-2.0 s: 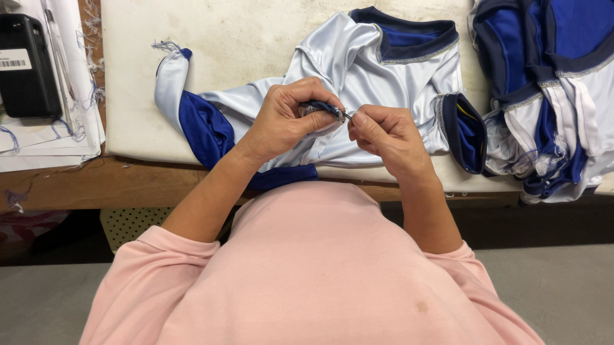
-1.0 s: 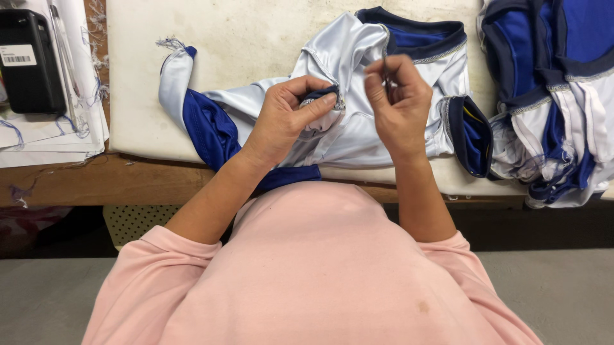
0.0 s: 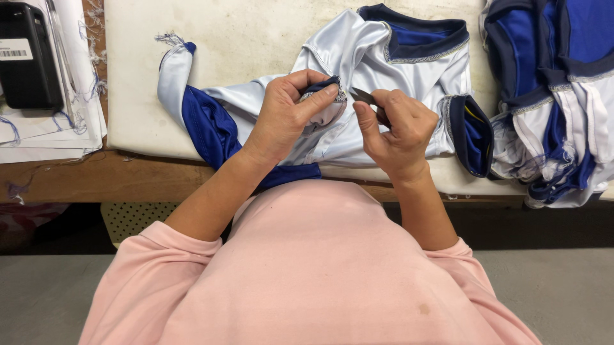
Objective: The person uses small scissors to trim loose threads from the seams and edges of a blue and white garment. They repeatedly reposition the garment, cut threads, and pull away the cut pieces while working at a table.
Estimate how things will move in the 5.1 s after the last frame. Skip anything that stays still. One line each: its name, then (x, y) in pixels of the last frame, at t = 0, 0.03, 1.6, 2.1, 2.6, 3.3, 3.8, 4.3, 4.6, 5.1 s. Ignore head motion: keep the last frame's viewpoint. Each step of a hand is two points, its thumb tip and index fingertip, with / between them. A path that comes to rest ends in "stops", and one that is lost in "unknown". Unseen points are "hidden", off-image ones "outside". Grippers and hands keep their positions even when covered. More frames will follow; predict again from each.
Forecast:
blue and white jersey: (347, 110) (347, 110) (338, 107) (402, 50) (369, 67) (307, 97) (316, 100) (309, 97) (304, 99) (309, 97)
small red-handled thread snips: (372, 103) (370, 102) hidden hidden hidden (347, 131) (352, 128) (349, 123) (366, 147) (354, 150)
left hand: (335, 90)/(338, 92) (335, 90)/(339, 93) (223, 67)/(173, 43) unknown
right hand: (352, 99)/(369, 105) (351, 101)/(368, 106) (389, 80)/(399, 65) (433, 48)/(434, 41) (476, 55)/(482, 38) (323, 144)/(323, 134) (323, 133)/(329, 132) (325, 123)/(330, 125) (349, 140)/(351, 150) (330, 151)/(342, 153)

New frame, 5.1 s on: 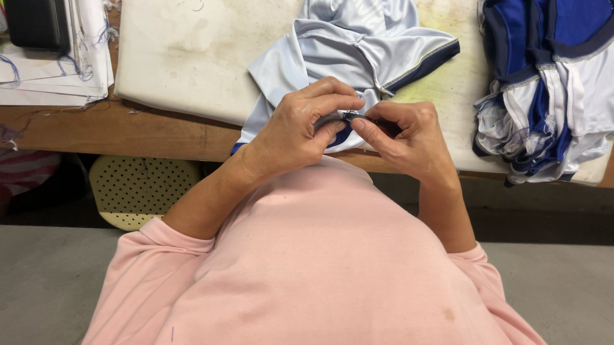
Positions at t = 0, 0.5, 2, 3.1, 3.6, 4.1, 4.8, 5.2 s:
blue and white jersey: (345, 62) (344, 65) (351, 61) (351, 57) (351, 55) (337, 72) (353, 61) (347, 60)
small red-handled thread snips: (379, 124) (380, 125) (359, 123) (377, 114) (379, 113) (382, 73) (374, 99) (390, 90)
left hand: (340, 125)/(362, 105) (343, 129)/(365, 113) (334, 114)/(351, 71) (326, 109)/(359, 89) (335, 106)/(366, 83) (304, 51)/outside (301, 65)/(310, 56) (314, 93)/(305, 34)
right hand: (355, 122)/(365, 126) (358, 124)/(365, 123) (350, 115)/(350, 107) (358, 108)/(367, 112) (365, 107)/(374, 114) (357, 85)/(358, 83) (336, 102)/(342, 91) (358, 82)/(359, 82)

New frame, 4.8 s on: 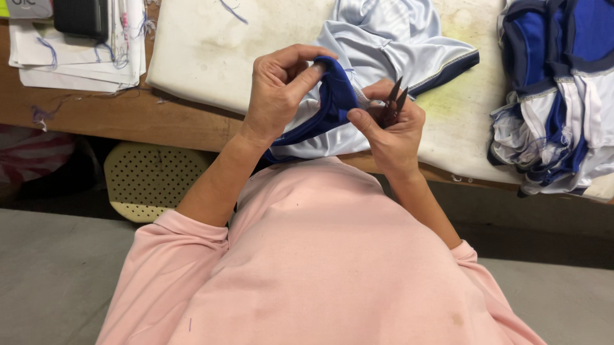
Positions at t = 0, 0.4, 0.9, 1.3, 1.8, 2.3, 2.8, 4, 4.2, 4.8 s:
blue and white jersey: (374, 67) (368, 66) (386, 52) (376, 53) (366, 60) (384, 66) (384, 66) (357, 79) (359, 74) (383, 65)
small red-handled thread snips: (393, 105) (410, 98) (384, 103) (397, 59) (377, 57) (374, 105) (372, 106) (407, 129) (403, 123) (389, 99)
left hand: (323, 68)/(333, 59) (335, 96)/(331, 37) (336, 112)/(348, 53) (333, 110)/(348, 82) (330, 105)/(346, 96) (337, 107)/(352, 85) (338, 107)/(355, 84) (279, 69)/(260, 45) (332, 36)/(320, 22) (352, 82)/(354, 77)
right hand: (355, 107)/(362, 96) (378, 88)/(380, 88) (349, 97)/(357, 86) (362, 82)/(364, 83) (357, 71)/(360, 68) (358, 101)/(359, 111) (359, 103)/(360, 115) (385, 137)/(392, 120) (380, 83)/(371, 79) (369, 90)/(374, 87)

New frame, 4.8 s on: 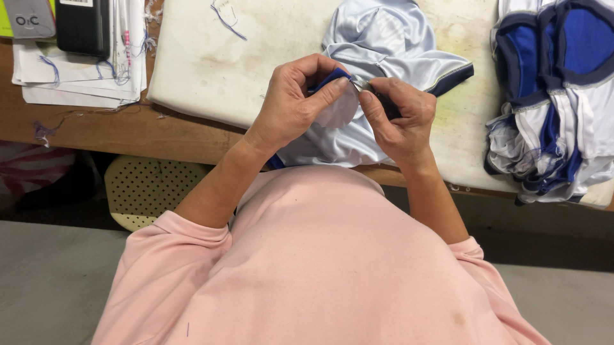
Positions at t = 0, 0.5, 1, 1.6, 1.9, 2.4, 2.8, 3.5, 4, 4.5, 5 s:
blue and white jersey: (374, 67) (374, 67) (376, 68) (378, 68) (378, 69) (378, 68) (378, 68) (378, 67) (375, 68) (361, 57) (371, 83)
small red-handled thread snips: (382, 100) (379, 100) (381, 101) (382, 100) (381, 99) (380, 96) (380, 95) (383, 95) (388, 75) (433, 89) (477, 101)
left hand: (345, 84)/(346, 79) (348, 89)/(349, 85) (350, 91)/(352, 88) (351, 86)/(355, 86) (351, 85)/(356, 87) (352, 86)/(357, 84) (355, 87)/(359, 85) (358, 88)/(361, 86) (347, 95)/(356, 65) (285, 79)/(304, 74) (321, 56)/outside
right hand: (361, 91)/(367, 89) (361, 93)/(370, 94) (364, 96)/(374, 95) (365, 97)/(377, 93) (365, 94)/(378, 92) (366, 95)/(379, 91) (366, 93)/(379, 90) (369, 92)/(381, 91) (376, 73)/(382, 68) unknown

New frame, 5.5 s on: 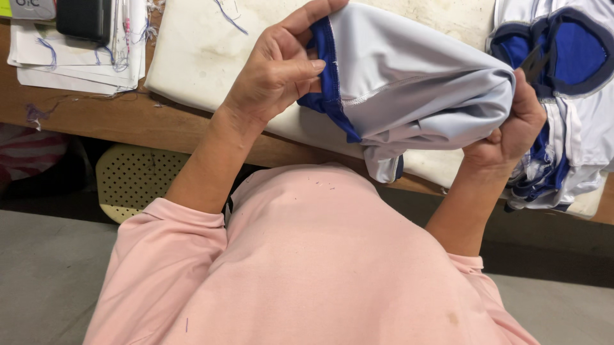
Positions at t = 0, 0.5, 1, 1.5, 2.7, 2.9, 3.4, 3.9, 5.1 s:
blue and white jersey: (403, 86) (363, 79) (376, 72) (375, 76) (369, 95) (374, 85) (375, 79) (370, 105) (424, 27)
small red-handled thread snips: (530, 69) (399, 96) (381, 94) (388, 93) (398, 54) (380, 107) (378, 106) (486, 115) (469, 139)
left hand: (320, 64)/(340, 10) (336, 84)/(331, 43) (342, 89)/(336, 43) (348, 95)/(341, 67) (341, 106)/(356, 88) (339, 100)/(353, 77) (344, 101)/(357, 81) (266, 115)/(278, 63) unknown
right hand: (522, 77)/(511, 97) (371, 93)/(378, 77) (352, 89)/(357, 90) (357, 95)/(359, 85) (390, 62)/(388, 64) (373, 103)/(375, 107) (360, 99)/(362, 109) (480, 102)/(484, 112) (483, 46)/(481, 41)

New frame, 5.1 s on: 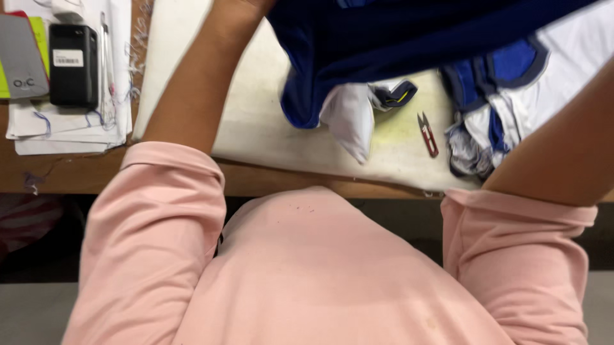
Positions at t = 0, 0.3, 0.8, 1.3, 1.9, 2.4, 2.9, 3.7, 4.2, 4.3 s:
blue and white jersey: (369, 48) (355, 66) (396, 94) (316, 82) (331, 71) (332, 78) (351, 80) (355, 94) (352, 103) (351, 107)
small red-handled thread snips: (428, 136) hidden hidden hidden (435, 132) (421, 92) (434, 112) stops
right hand: (421, 57)/(419, 53) (355, 76)/(351, 67) (332, 73)/(325, 61) (339, 66)/(338, 67) (426, 134)/(440, 129) (422, 84)/(428, 84) (432, 47)/(433, 42) (354, 85)/(349, 78) (381, 63)/(379, 56) (383, 69)/(380, 64)

